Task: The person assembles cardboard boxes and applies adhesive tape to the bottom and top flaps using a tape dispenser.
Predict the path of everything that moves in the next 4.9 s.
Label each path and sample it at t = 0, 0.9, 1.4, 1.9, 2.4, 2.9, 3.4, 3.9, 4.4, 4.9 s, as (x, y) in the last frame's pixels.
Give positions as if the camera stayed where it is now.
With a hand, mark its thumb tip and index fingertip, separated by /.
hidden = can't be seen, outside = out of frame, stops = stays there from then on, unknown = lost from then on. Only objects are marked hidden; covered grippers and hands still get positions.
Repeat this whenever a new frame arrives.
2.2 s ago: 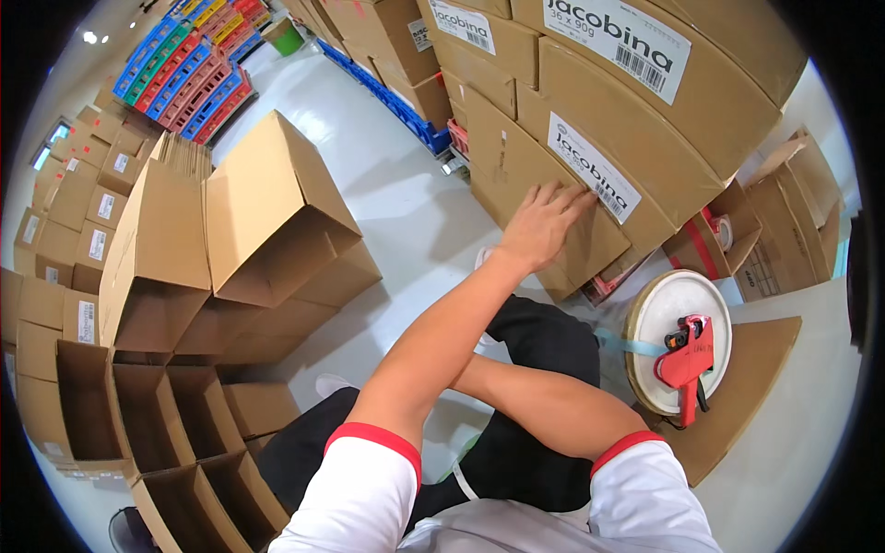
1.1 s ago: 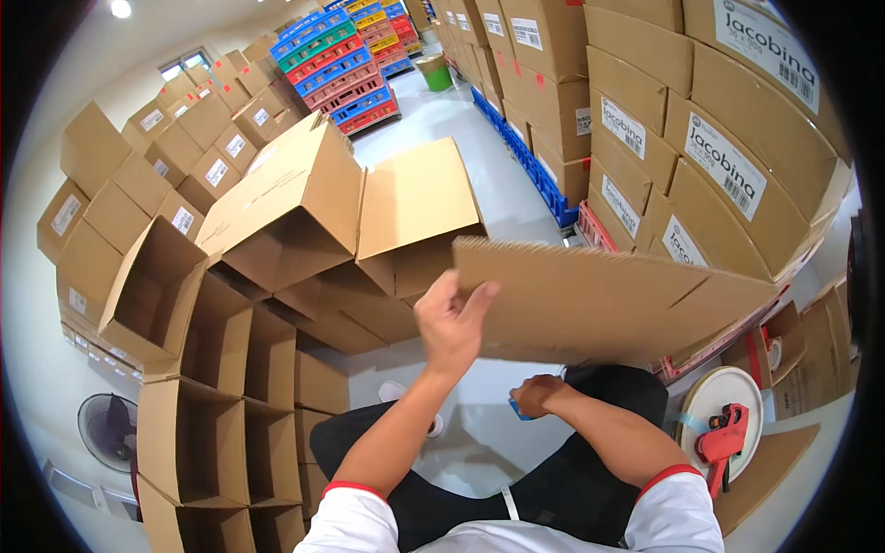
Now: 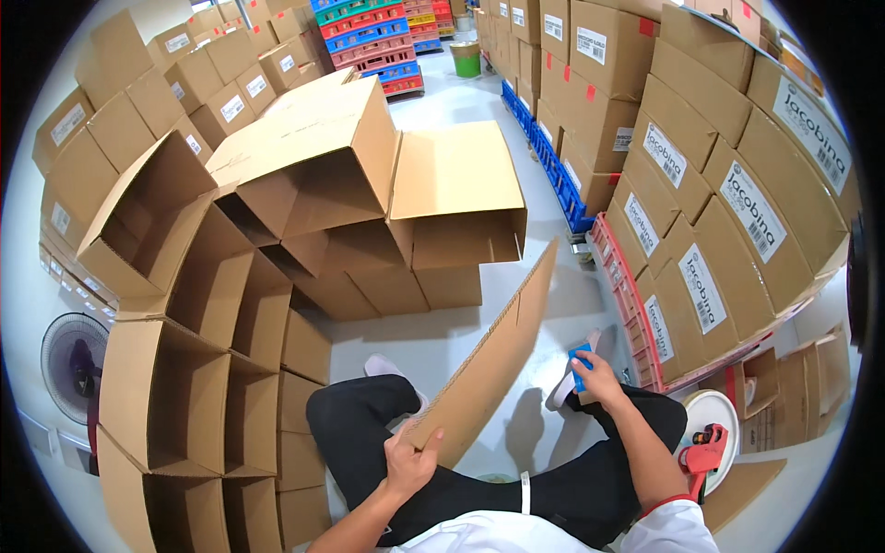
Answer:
cardboard box with folding flaps: (487, 366) (444, 393) (460, 389) (495, 369) (472, 374) (466, 377) (456, 377) (458, 380) (461, 379) (468, 376)
assembled open cardboard box: (456, 196) (456, 196) (456, 196) (456, 196) (456, 196) (456, 191) (506, 120) hidden (107, 360) (110, 356)
blue tape dispenser: (582, 366) (489, 427) (508, 398) (570, 344) (549, 353) (538, 354) (526, 351) (527, 353) (530, 354) (534, 358)
left hand: (440, 429)/(436, 417) (450, 364)/(409, 349) (435, 377)/(416, 344) (490, 429)/(483, 401) (513, 401)/(500, 384) (460, 228)/(455, 184) (454, 62)/(453, 53) unknown
right hand: (573, 363)/(572, 357) (479, 463)/(473, 431) (505, 433)/(501, 402) (551, 379)/(554, 349) (529, 389)/(537, 361) (520, 388)/(527, 363) (511, 386)/(516, 362) stops

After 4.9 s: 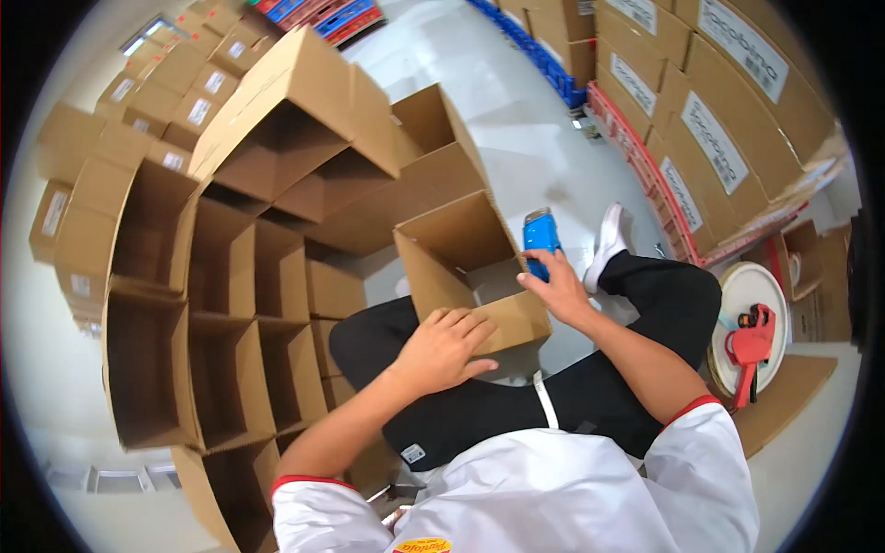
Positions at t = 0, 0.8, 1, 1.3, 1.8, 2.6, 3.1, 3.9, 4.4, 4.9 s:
cardboard box with folding flaps: (470, 276) (470, 286) (470, 287) (472, 286) (475, 287) (500, 262) (522, 271) (516, 270) stops
blue tape dispenser: (541, 243) (544, 250) (537, 259) (540, 242) (533, 250) (606, 183) (603, 222) (597, 218) (597, 217) (579, 173)
left hand: (477, 355)/(479, 318) (491, 334)/(471, 254) (488, 322)/(474, 247) (481, 312)/(474, 256) (457, 226)/(444, 223) (456, 244)/(446, 248) (474, 267)/(452, 258) (431, 235)/(443, 236) (468, 241)/(452, 226) (478, 243)/(461, 230)
right hand: (522, 277)/(530, 254) (521, 284)/(531, 260) (524, 280)/(528, 263) (491, 300)/(522, 253) (492, 300)/(514, 258) (595, 195)/(619, 151) (567, 235)/(584, 219) (568, 233)/(582, 215) (567, 232)/(580, 211) (579, 174)/(591, 153)

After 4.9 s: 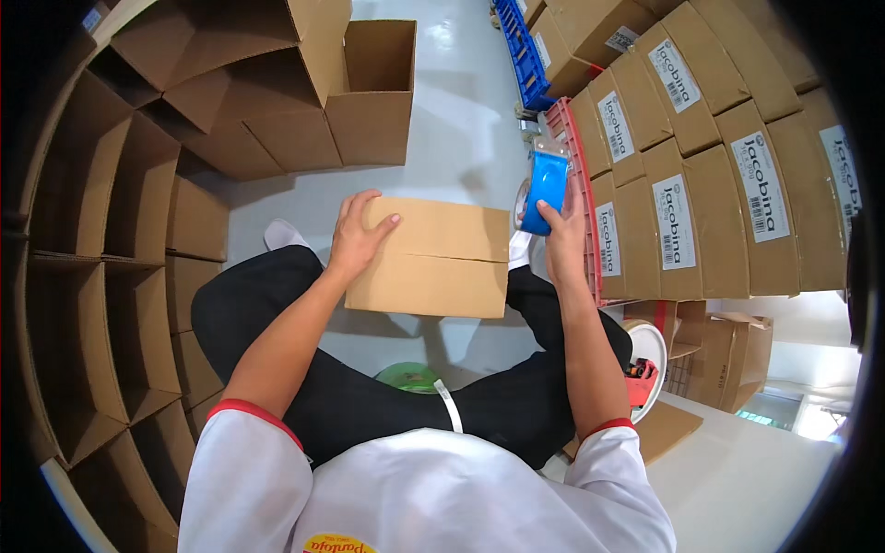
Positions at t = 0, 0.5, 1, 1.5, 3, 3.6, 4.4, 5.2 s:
blue tape dispenser: (543, 191) (462, 239) (479, 227) (504, 176) (540, 275) (483, 245) (452, 237) (369, 240)
left hand: (396, 217)/(377, 194) (398, 216)/(381, 191) (451, 279)/(435, 231) unknown
right hand: (548, 194)/(563, 176) (466, 240)/(477, 231) (481, 216)/(488, 217) (513, 158)/(511, 176) (574, 254)/(552, 265) (485, 236)/(491, 232) (447, 236)/(466, 230) (362, 235)/(401, 238)

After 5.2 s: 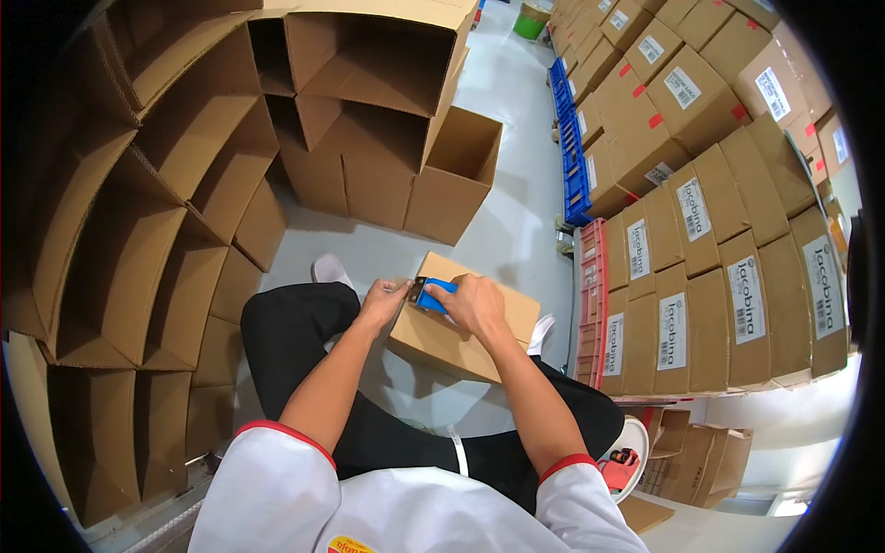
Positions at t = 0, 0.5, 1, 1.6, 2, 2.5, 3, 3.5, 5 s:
cardboard box with folding flaps: (463, 321) (463, 319) (465, 322) (465, 322) (465, 320) (461, 319) (453, 329) (441, 369) (440, 368)
blue tape dispenser: (434, 296) (434, 297) (432, 298) (554, 355) (539, 355) (531, 360) (537, 356) (551, 353) (539, 334)
left hand: (406, 286)/(389, 285) (403, 269)/(413, 293) (415, 331)/(442, 258) (409, 329)/(436, 270) (467, 361)/(496, 323) (495, 382)/(520, 352) (497, 382)/(515, 349) (504, 333)/(467, 310) (508, 290)/(509, 307)
right hand: (432, 290)/(458, 302) (432, 287)/(459, 303) (425, 297)/(451, 293) (549, 358)/(567, 351) (536, 360)/(541, 351) (530, 362)/(526, 351) (517, 355)/(519, 355) (536, 346)/(545, 343) (542, 335)/(542, 314)

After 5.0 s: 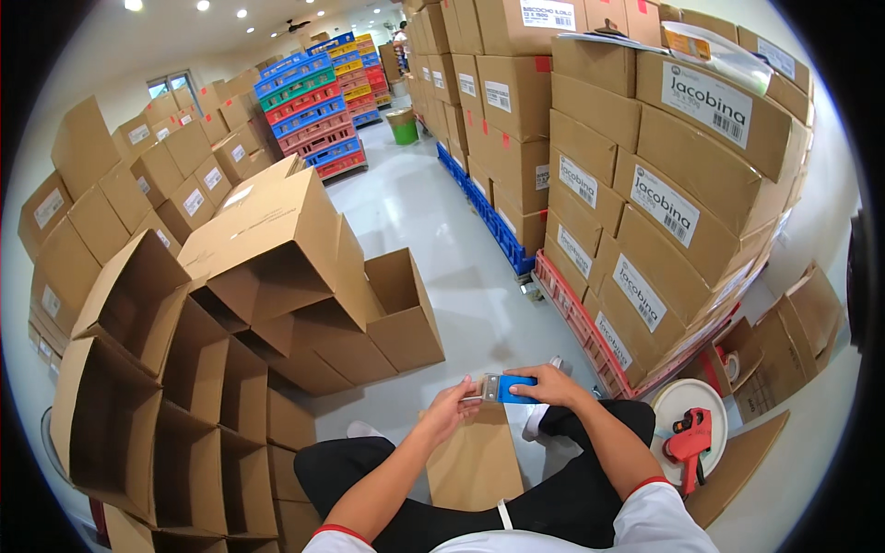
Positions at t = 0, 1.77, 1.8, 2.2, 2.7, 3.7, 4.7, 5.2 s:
cardboard box with folding flaps: (470, 459) (470, 459) (470, 459) (470, 459) (471, 452) (469, 450) (477, 456) (487, 453)
blue tape dispenser: (512, 390) (532, 373) (532, 373) (542, 384) (512, 390) (503, 373) (511, 361) (426, 384)
left hand: (463, 375)/(479, 385) (391, 420)/(390, 419) (391, 421)/(389, 420) (408, 422)/(408, 420) (418, 414)/(419, 411) (438, 410)/(437, 402) (428, 412)/(437, 416) (442, 415)/(442, 418)
right hand: (510, 391)/(508, 373) (526, 376)/(539, 356) (525, 376)/(539, 356) (512, 396)/(529, 389) (502, 388)/(509, 399) (488, 409)/(495, 393) (506, 349)/(518, 348) (419, 368)/(426, 372)

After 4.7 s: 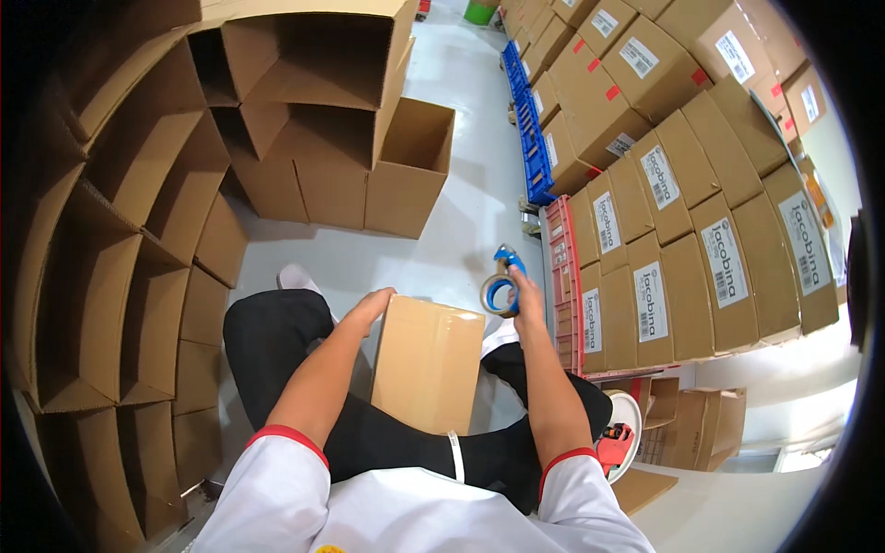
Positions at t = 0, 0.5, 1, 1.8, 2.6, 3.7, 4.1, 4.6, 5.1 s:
cardboard box with folding flaps: (427, 365) (429, 362) (431, 365) (442, 326) (449, 360) (449, 360) (449, 360) (443, 343) (447, 343)
blue tape dispenser: (505, 283) (417, 264) (503, 290) (574, 310) (512, 330) (545, 319) (510, 327) (495, 305) (510, 289)
left hand: (396, 294)/(399, 301) (402, 300)/(395, 302) (391, 292)/(392, 305) (441, 291)/(399, 281) (487, 308)/(485, 318) (391, 269)/(389, 272) (397, 275)/(397, 282) (398, 276)/(392, 278) (429, 283)/(416, 275)
right hand: (511, 271)/(515, 275) (421, 244)/(422, 251) (497, 313)/(516, 288) (584, 311)/(574, 307) (517, 332)/(515, 313) (539, 321)/(554, 307) (500, 324)/(519, 324) (487, 295)/(493, 305) (488, 297)/(488, 294)

